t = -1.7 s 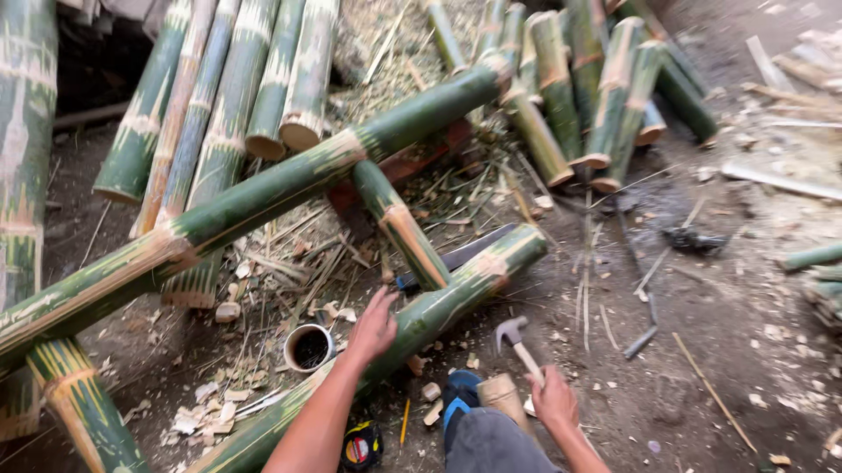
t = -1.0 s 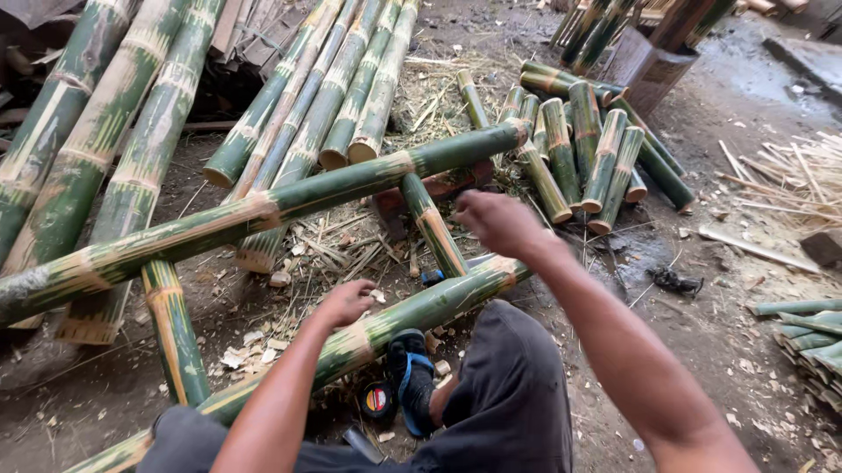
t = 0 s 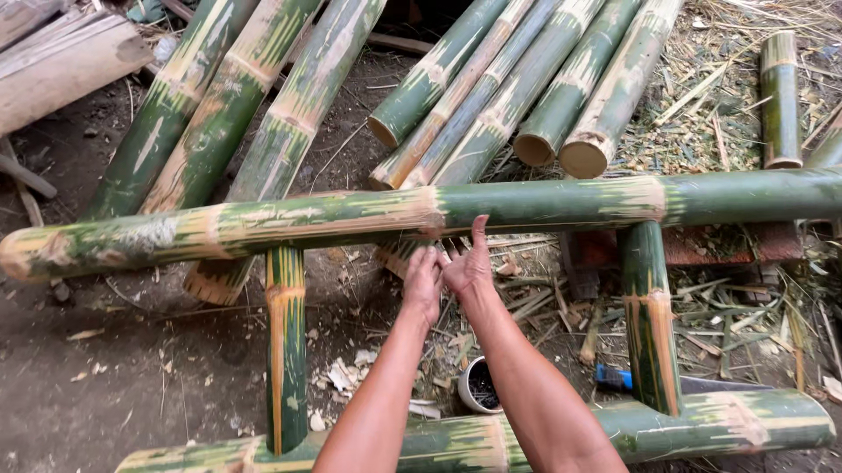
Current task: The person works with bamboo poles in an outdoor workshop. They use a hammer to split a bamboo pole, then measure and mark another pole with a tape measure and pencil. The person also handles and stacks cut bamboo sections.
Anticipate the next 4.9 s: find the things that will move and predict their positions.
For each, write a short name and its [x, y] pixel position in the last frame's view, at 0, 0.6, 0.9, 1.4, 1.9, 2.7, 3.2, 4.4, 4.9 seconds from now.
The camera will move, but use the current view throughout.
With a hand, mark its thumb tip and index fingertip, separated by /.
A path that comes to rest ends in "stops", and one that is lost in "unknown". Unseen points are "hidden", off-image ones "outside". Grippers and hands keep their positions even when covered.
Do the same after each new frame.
bamboo frame with two crosspieces: [441, 296] [440, 281] [468, 299] outside outside hidden outside outside outside
left hand: [431, 251]/[430, 246] [431, 250]/[435, 243] [462, 261]/[468, 243] outside/[575, 418] outside unknown
right hand: [485, 225]/[467, 225] [491, 210]/[467, 205] [557, 265]/[500, 240] outside outside unknown

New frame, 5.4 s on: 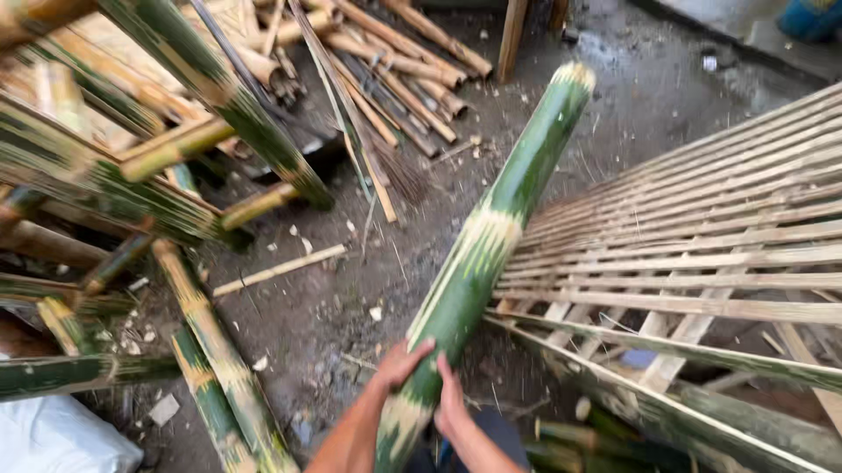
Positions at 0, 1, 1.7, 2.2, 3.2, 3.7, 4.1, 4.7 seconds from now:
bamboo frame with two crosspieces: [454, 309] [523, 177] [503, 269] [545, 268] hidden hidden hidden hidden
left hand: [434, 337]/[423, 327] [489, 245]/[469, 227] [441, 336]/[433, 320] [524, 468]/[522, 451] outside outside outside outside
right hand: [443, 341]/[433, 338] [538, 197]/[538, 206] [481, 343]/[479, 340] outside outside outside outside outside

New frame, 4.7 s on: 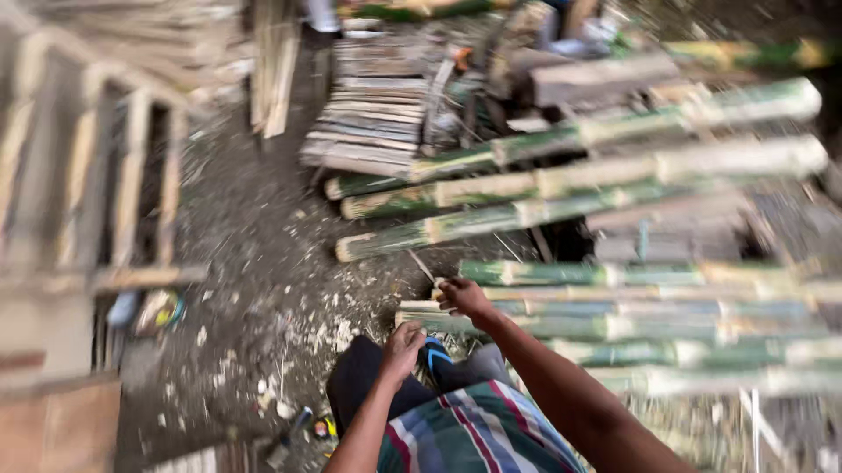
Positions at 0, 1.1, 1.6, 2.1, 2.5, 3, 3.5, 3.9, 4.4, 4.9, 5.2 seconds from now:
green bamboo pole with yellow patch: [592, 275] [592, 275] [592, 275] [592, 288] [544, 303] [485, 299] [435, 329] [431, 338] [427, 343] [426, 382] [415, 357]
left hand: [423, 333]/[421, 326] [429, 296]/[428, 291] [469, 281]/[465, 278] [497, 294]/[496, 295] [447, 265]/[448, 275] [390, 283]/[389, 288] [314, 342]/[330, 366] [310, 349]/[329, 374] [304, 366]/[322, 395] [313, 413]/[334, 437] [292, 387]/[310, 402]
right hand: [446, 284]/[442, 288] [452, 298]/[449, 299] [475, 290]/[474, 290] [516, 308]/[505, 286] [470, 347]/[471, 302] [401, 331]/[395, 297] [303, 362]/[342, 389] [287, 401]/[334, 398] [286, 421]/[335, 411] outside/[342, 463] [311, 427]/[329, 417]

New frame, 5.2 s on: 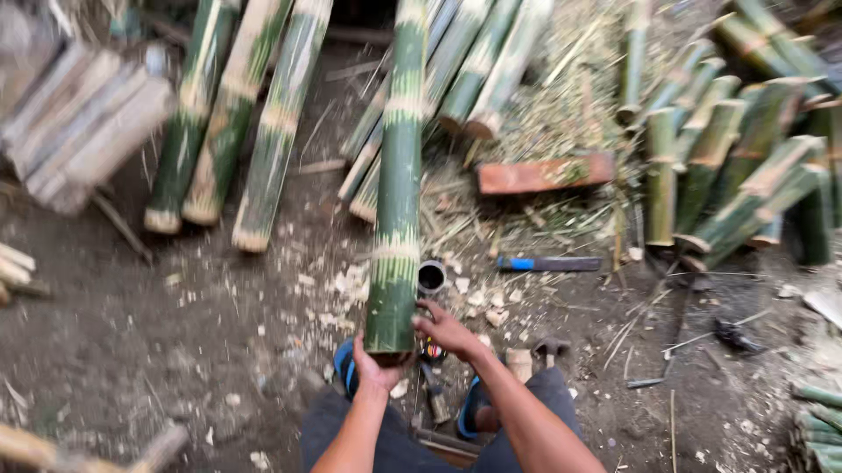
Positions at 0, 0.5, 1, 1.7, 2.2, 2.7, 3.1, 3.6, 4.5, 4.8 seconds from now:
green bamboo pole with yellow patch: [400, 177] [382, 202] [420, 194] [427, 192] [427, 192] [427, 192] [427, 192] [428, 182] [440, 197] [423, 236]
mug of dark coffee: [430, 276] [429, 274] [436, 292] [293, 394] outside outside stops
left hand: [361, 332]/[389, 320] [352, 328]/[366, 316] [401, 297]/[399, 294] [287, 363]/[283, 351] outside [276, 453]/[288, 444] [286, 298]/[288, 288] [419, 329]/[402, 305] [384, 356]/[384, 338] [415, 362]/[385, 341]
right hand: [416, 323]/[416, 303] [426, 298]/[431, 284] [435, 299]/[439, 295] [317, 381]/[301, 373] [286, 468]/[275, 461] outside [336, 310]/[332, 302] [414, 309]/[436, 294] [465, 305]/[423, 290] [436, 346]/[404, 365]

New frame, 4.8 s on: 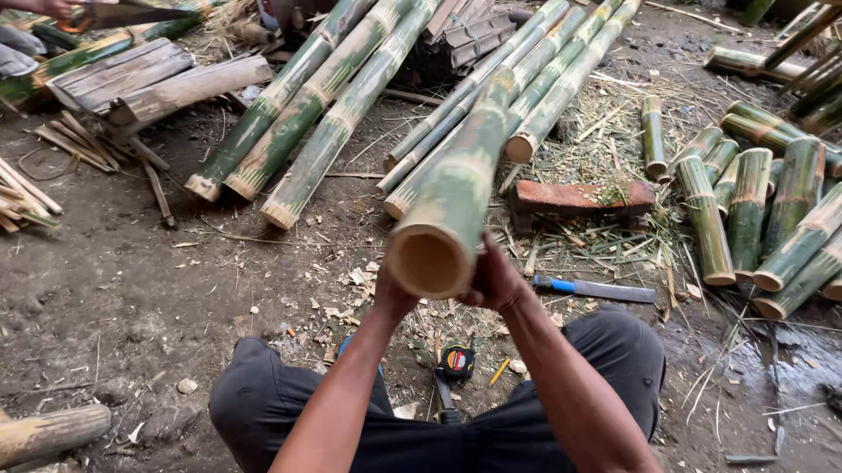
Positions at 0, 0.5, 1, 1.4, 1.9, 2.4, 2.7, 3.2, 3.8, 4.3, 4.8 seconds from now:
green bamboo pole with yellow patch: [467, 171] [323, 196] [309, 257] [367, 235] [478, 281] [489, 319] [501, 319] [492, 312] [508, 309] [491, 314] [491, 314]
black and yellow tape measure: [455, 363] [455, 363] [455, 363] [455, 363] [455, 363] [455, 363] [455, 363] [455, 363] [455, 363] [456, 371] [473, 301]
yellow pencil: [500, 372] [500, 372] [500, 372] [500, 372] [500, 372] [500, 372] [500, 372] [500, 372] [500, 372] [504, 370] [513, 283]
left hand: [447, 277]/[419, 232] [324, 246]/[275, 235] [237, 313]/[246, 325] [237, 285]/[241, 270] [410, 252]/[385, 261] [387, 308]/[381, 318] [443, 322]/[454, 284] [440, 323]/[457, 286] [446, 316]/[450, 298] [450, 386]/[471, 357] [474, 301]/[480, 284]
right hand: [482, 225]/[437, 260] [438, 199]/[422, 210] [383, 204]/[361, 211] [434, 213]/[413, 218] [532, 283]/[516, 286] [508, 314]/[520, 298] [516, 335]/[515, 293] [513, 333]/[513, 292] [469, 378]/[467, 372] [487, 380]/[495, 375] [504, 295]/[500, 294]

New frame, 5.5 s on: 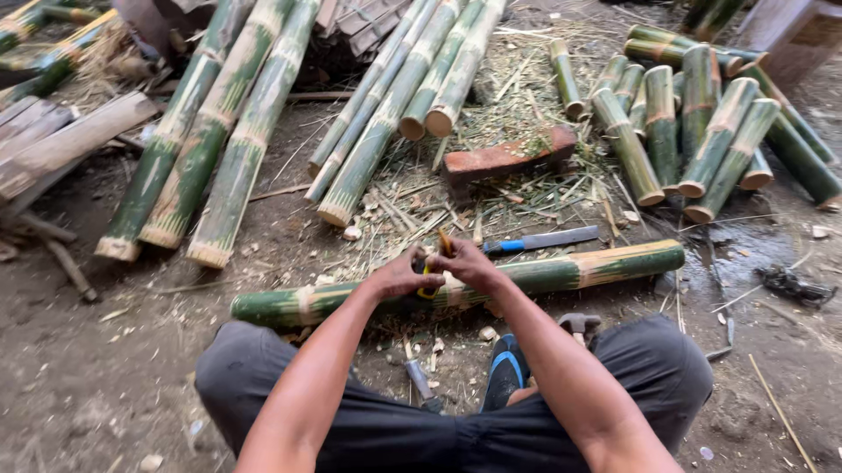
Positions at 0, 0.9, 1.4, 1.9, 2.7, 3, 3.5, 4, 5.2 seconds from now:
black and yellow tape measure: [426, 275] [463, 312] [467, 304] [462, 293] [194, 324] [203, 331] [304, 310] [444, 299] [452, 303]
yellow pencil: [445, 242] [548, 275] [600, 266] [536, 271] [348, 288] [348, 287] [419, 284] [506, 280] [488, 281]
left hand: [439, 280]/[425, 257] [485, 296]/[477, 308] [489, 288]/[480, 295] [484, 277]/[477, 282] [237, 306]/[219, 309] [235, 306]/[217, 309] [324, 286]/[315, 273] [455, 276]/[437, 261] [455, 273]/[441, 274]
right hand: [428, 261]/[438, 261] [535, 273]/[534, 287] [583, 263]/[579, 271] [526, 267]/[529, 281] [342, 292]/[350, 292] [344, 294]/[352, 283] [413, 283]/[413, 293] [493, 282]/[496, 287] [481, 287]/[484, 288]

